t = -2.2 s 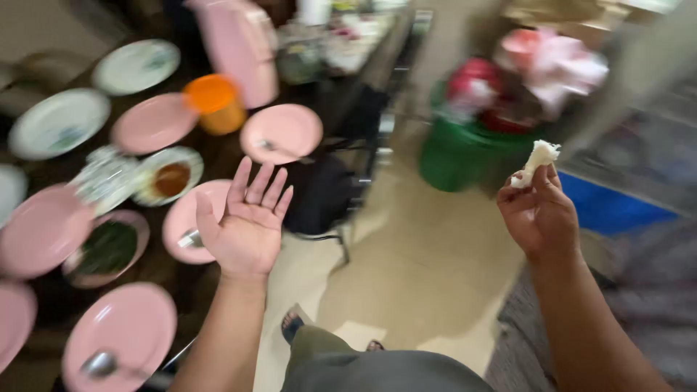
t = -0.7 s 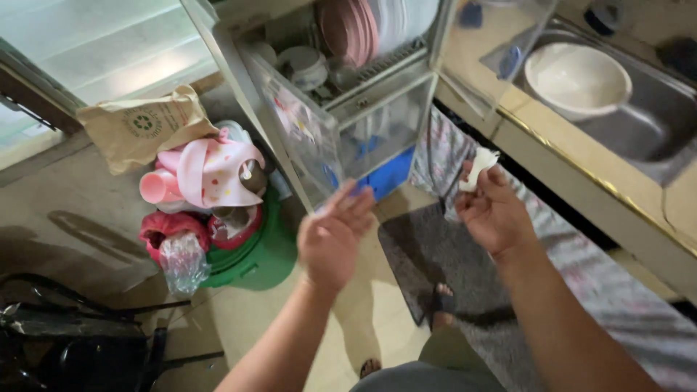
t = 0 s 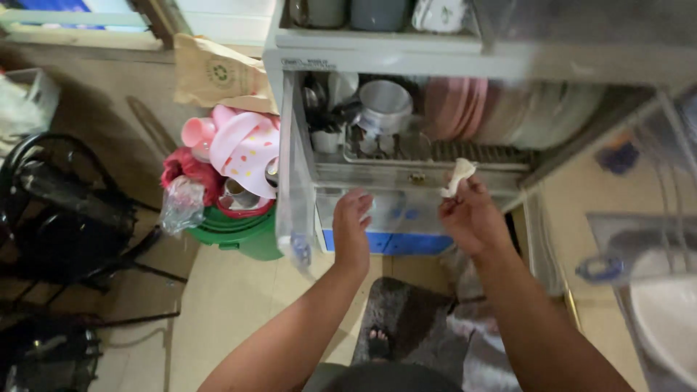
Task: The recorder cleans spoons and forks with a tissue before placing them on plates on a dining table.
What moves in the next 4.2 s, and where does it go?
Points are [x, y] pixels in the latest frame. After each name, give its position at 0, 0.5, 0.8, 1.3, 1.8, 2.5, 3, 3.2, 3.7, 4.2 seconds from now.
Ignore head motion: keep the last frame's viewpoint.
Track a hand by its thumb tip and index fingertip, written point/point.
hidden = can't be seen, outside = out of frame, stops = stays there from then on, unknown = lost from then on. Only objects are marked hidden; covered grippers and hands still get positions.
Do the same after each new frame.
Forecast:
crumpled white tissue: [460, 175] [417, 139] [413, 125] [421, 126] [433, 137] [249, 269] outside outside outside outside
metal spoon: hidden hidden hidden hidden [364, 114] outside outside outside outside outside
left hand: [351, 202]/[360, 191] [347, 131]/[328, 125] [326, 100]/[319, 99] [316, 95]/[308, 73] [367, 126]/[361, 124] outside outside outside outside outside
right hand: [462, 183]/[464, 180] [420, 145]/[422, 142] [418, 129]/[421, 123] [426, 132]/[428, 129] [439, 143]/[434, 133] [270, 272]/[250, 250] outside outside outside outside

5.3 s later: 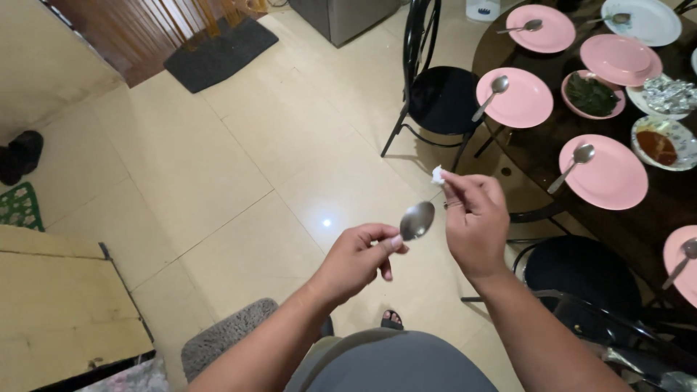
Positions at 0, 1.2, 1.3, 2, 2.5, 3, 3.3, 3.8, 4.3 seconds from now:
crumpled white tissue: [438, 175] [415, 145] [411, 145] [364, 166] [368, 182] [388, 175] [397, 170] [365, 164] [342, 185]
metal spoon: [394, 241] [356, 186] [356, 188] [356, 211] [356, 218] [359, 215] [363, 207] [360, 185] [359, 175]
left hand: [398, 240]/[405, 242] [347, 188]/[362, 184] [352, 195]/[362, 186] [355, 215]/[359, 211] [356, 222]/[361, 216] [358, 220]/[364, 216] [357, 222]/[366, 215] [317, 195]/[349, 206] [311, 194]/[345, 203]
right hand: [445, 188]/[442, 174] [420, 159]/[427, 141] [418, 161]/[423, 143] [377, 185]/[376, 168] [379, 200]/[377, 187] [386, 187]/[396, 162] [391, 178]/[399, 158] [371, 183]/[371, 165] [353, 205]/[348, 187]

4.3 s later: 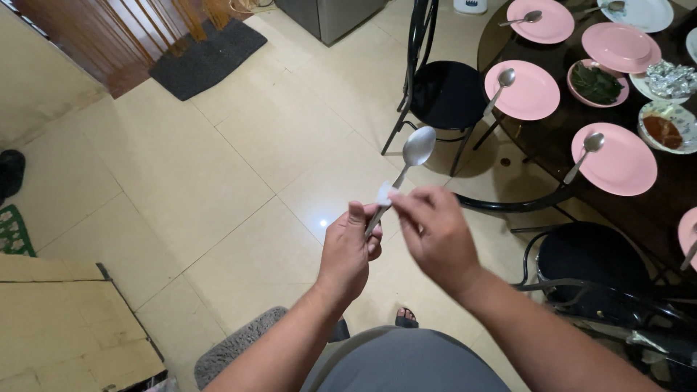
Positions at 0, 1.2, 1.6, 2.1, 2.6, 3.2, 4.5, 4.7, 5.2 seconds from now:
crumpled white tissue: [386, 194] [429, 168] [443, 159] [433, 155] [349, 221] [549, 181] outside outside outside
metal spoon: [397, 182] [414, 195] [418, 207] [399, 209] [367, 211] [440, 138] outside outside [696, 16]
left hand: [351, 204]/[382, 211] [380, 226]/[394, 226] [377, 228]/[388, 239] [370, 229]/[387, 250] [322, 212]/[356, 250] [423, 159]/[429, 173] [684, 37]/[682, 42] [689, 35]/[684, 38] [680, 41]/[683, 30]
right hand: [398, 214]/[393, 196] [443, 183]/[438, 168] [448, 172]/[446, 158] [438, 170]/[440, 154] [363, 243]/[355, 219] [558, 182]/[553, 175] outside outside outside

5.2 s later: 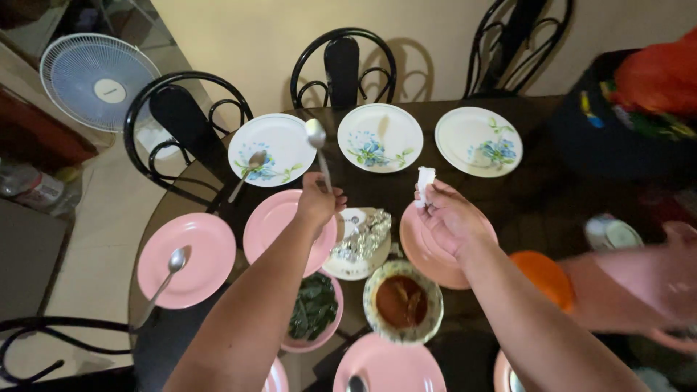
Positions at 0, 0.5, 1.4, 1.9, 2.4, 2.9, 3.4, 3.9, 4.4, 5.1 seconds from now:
crumpled white tissue: [425, 185] [422, 165] [497, 217] outside hidden hidden hidden hidden hidden hidden
metal spoon: [322, 161] [356, 163] [361, 157] stops
left hand: [333, 193]/[327, 178] [351, 182]/[351, 179] [283, 205]/[325, 192] [368, 324]/[437, 339] outside unknown
right hand: [429, 188]/[425, 180] [425, 166]/[421, 161] [501, 226]/[498, 211] outside unknown

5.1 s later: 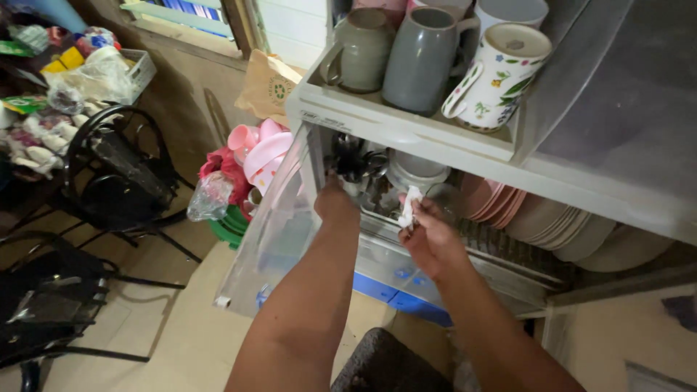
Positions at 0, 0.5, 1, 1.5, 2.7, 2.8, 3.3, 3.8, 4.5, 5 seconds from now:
crumpled white tissue: [409, 206] [417, 202] [411, 199] [287, 221] outside outside outside outside outside outside
metal spoon: hidden [335, 168] [344, 199] [164, 314] outside outside outside outside outside outside
left hand: [337, 172]/[345, 181] [334, 165]/[332, 171] [337, 197]/[333, 198] [95, 298]/[140, 291] outside outside outside outside outside outside
right hand: [417, 205]/[421, 202] [425, 202]/[429, 195] [422, 203]/[420, 191] [302, 218]/[287, 193] outside outside outside outside outside outside

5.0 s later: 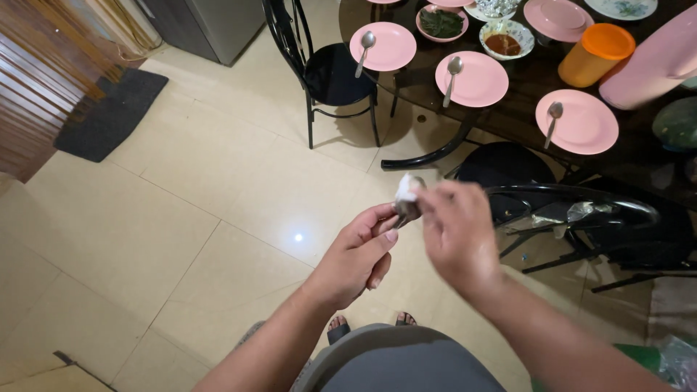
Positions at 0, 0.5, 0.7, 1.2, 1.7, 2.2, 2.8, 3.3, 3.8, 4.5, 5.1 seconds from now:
crumpled white tissue: [407, 188] [418, 178] [394, 206] [388, 206] [406, 197] [395, 194] [409, 181] [383, 224] [368, 203] [393, 214] [345, 115]
metal spoon: [390, 232] [391, 223] [391, 220] [394, 220] [389, 221] [397, 221] [393, 229] [365, 215] [375, 204] [351, 172] [326, 97]
left hand: [392, 234]/[406, 212] [386, 228]/[398, 215] [391, 225]/[405, 214] [395, 226]/[406, 225] [386, 225]/[386, 211] [391, 230]/[398, 225] [387, 241]/[393, 238] [355, 224]/[369, 227] [356, 209]/[368, 218] [353, 171]/[351, 156] [323, 89]/[326, 91]
right hand: [427, 210]/[419, 190] [439, 195]/[429, 181] [420, 221]/[403, 206] [416, 221]/[399, 203] [439, 216]/[419, 197] [416, 216]/[403, 200] [428, 199]/[416, 182] [400, 241]/[392, 228] [385, 221]/[376, 204] [409, 227]/[401, 214] [359, 136]/[344, 118]

